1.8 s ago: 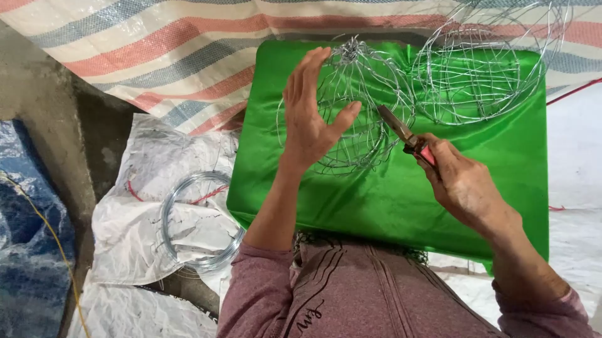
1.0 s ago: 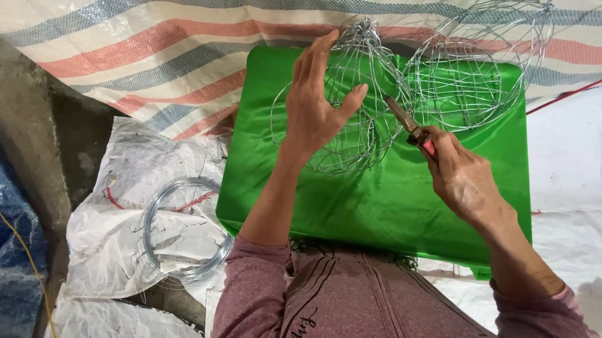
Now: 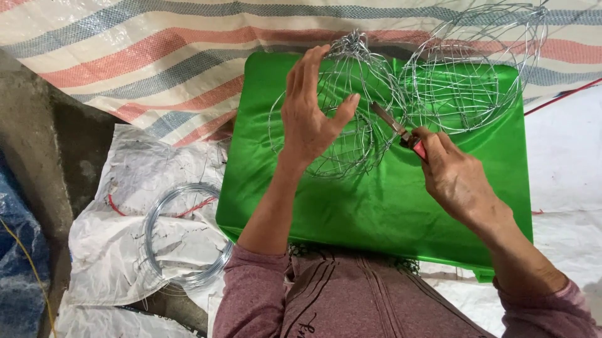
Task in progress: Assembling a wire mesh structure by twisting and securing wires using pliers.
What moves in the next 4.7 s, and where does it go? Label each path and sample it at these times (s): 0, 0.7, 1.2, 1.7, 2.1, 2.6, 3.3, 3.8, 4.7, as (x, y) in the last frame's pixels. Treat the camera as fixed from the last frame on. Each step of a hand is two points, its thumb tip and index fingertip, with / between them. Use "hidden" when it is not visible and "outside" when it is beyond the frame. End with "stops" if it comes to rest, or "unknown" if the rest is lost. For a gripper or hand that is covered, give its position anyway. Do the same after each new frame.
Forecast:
pliers with red and black handles: (409, 140) (418, 138) (399, 173) (395, 176) (392, 175) (398, 176) (389, 163) (394, 165) (390, 153)
left hand: (354, 96)/(325, 52) (354, 97)/(326, 53) (355, 101)/(326, 56) (361, 105)/(327, 58) (359, 107)/(327, 62) stops
right hand: (419, 150)/(417, 137) (424, 159)/(422, 160) (397, 197)/(378, 185) (394, 197)/(379, 184) (390, 194)/(390, 190) (400, 195)/(395, 186) (387, 182)/(391, 178) (395, 183)/(399, 180) (391, 175)/(394, 170)

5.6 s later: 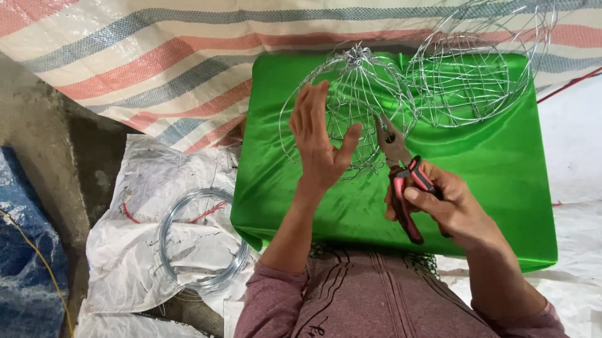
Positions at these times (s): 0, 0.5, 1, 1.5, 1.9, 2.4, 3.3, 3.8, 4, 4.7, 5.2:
pliers with red and black handles: (404, 170) (383, 156) (371, 151) (382, 148) (388, 156) (377, 155) (376, 150) (387, 149) (389, 168) (418, 187) (406, 181)
left hand: (358, 124)/(326, 88) (362, 124)/(327, 86) (357, 125)/(327, 86) (355, 123)/(328, 87) (355, 121)/(328, 87) (339, 124)/(332, 113) (341, 123)/(337, 129) (344, 128)/(341, 130) (341, 126)/(337, 128) (362, 129)/(331, 94) (384, 88)/(330, 47)
right hand: (407, 194)/(402, 194) (383, 176)/(381, 177) (368, 166)/(365, 167) (380, 165)/(382, 167) (390, 176)/(385, 173) (382, 174)/(373, 175) (383, 164)/(368, 160) (394, 171)/(384, 167) (400, 190)/(386, 180) (405, 209)/(406, 201) (404, 200)/(400, 197)

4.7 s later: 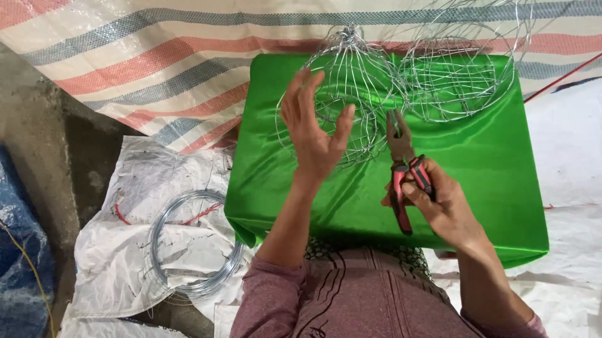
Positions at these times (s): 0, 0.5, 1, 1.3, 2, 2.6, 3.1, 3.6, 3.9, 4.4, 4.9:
pliers with red and black handles: (406, 167) (395, 161) (388, 153) (384, 147) (384, 144) (390, 143) (419, 152) (458, 154) (446, 157) (407, 165) (380, 173)
left hand: (352, 108)/(322, 75) (373, 70)/(321, 29) (369, 65)/(328, 32) (366, 65)/(330, 34) (367, 65)/(329, 36) (362, 66)/(329, 37) (361, 60)/(326, 33) (343, 46)/(313, 5) (338, 71)/(326, 22) (350, 84)/(306, 29) (350, 91)/(314, 29)
right hand: (395, 189)/(396, 182) (393, 180)/(389, 178) (386, 167)/(386, 165) (381, 162)/(387, 160) (378, 157)/(385, 156) (385, 157)/(394, 158) (414, 170)/(414, 164) (447, 171)/(451, 168) (437, 173)/(440, 172) (405, 185)/(407, 179) (384, 195)/(378, 194)

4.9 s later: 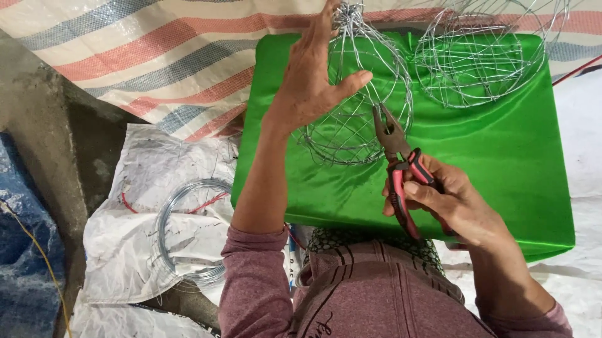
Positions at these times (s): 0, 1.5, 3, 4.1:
pliers with red and black handles: (403, 164) (395, 151) (410, 107) (415, 97)
left hand: (371, 73)/(331, 2) (369, 55)/outside (373, 70)/(338, 4) (373, 69)/(342, 1)
right hand: (407, 188)/(400, 186) (395, 171)/(396, 168) (414, 129)/(406, 126) (417, 120)/(414, 120)

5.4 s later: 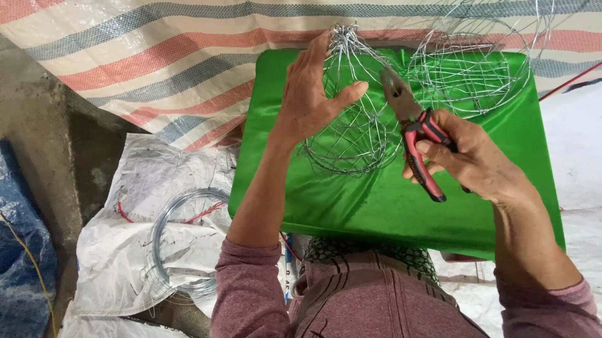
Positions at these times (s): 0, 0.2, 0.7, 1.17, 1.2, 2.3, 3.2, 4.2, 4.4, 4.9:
pliers with red and black handles: (417, 125) (406, 130) (399, 125) (395, 121) (394, 121) (409, 156) (402, 153) (431, 174) (437, 173) (450, 171)
left hand: (364, 85)/(329, 32) (365, 84)/(328, 31) (366, 86)/(331, 32) (366, 84)/(330, 32) (366, 84)/(331, 32) (364, 87)/(329, 32) (363, 88)/(330, 34) (365, 84)/(322, 40) (359, 73)/(329, 39) (335, 73)/(318, 38)
right hand: (418, 147)/(415, 145) (410, 151)/(409, 151) (401, 144)/(401, 145) (393, 140)/(401, 137) (393, 139)/(401, 136) (411, 178)/(407, 173) (406, 174)/(400, 165) (430, 195)/(429, 189) (436, 194)/(433, 189) (447, 192)/(449, 190)

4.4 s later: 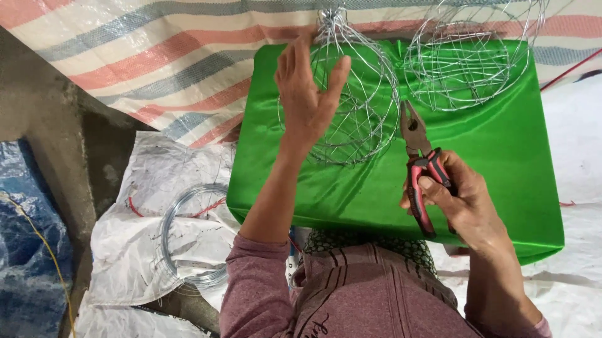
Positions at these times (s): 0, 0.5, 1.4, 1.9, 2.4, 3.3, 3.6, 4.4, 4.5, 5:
pliers with red and black handles: (422, 161) (437, 159) (450, 161) (452, 156) (428, 153) (379, 135) (382, 131) (387, 122) (388, 121) (384, 116)
wire cage with tightly twisted top: (340, 91) (342, 91) (299, 87) (326, 83) (336, 93) (334, 91) (335, 90) (336, 89) (337, 88) (330, 91)
left hand: (343, 62)/(314, 30) (324, 64)/(304, 29) (268, 28)/(267, 9) (292, 26)/(296, 6) (322, 53)/(316, 10) (336, 64)/(301, 24) (336, 62)/(301, 23) (339, 56)/(305, 21) stops
right hand: (421, 181)/(419, 177) (434, 180)/(436, 178) (444, 180)/(448, 175) (440, 179)/(445, 171) (422, 180)/(417, 164) (380, 157)/(380, 157) (383, 152)/(377, 151) (395, 142)/(382, 141) (397, 143)/(382, 139) (387, 138)/(382, 134)

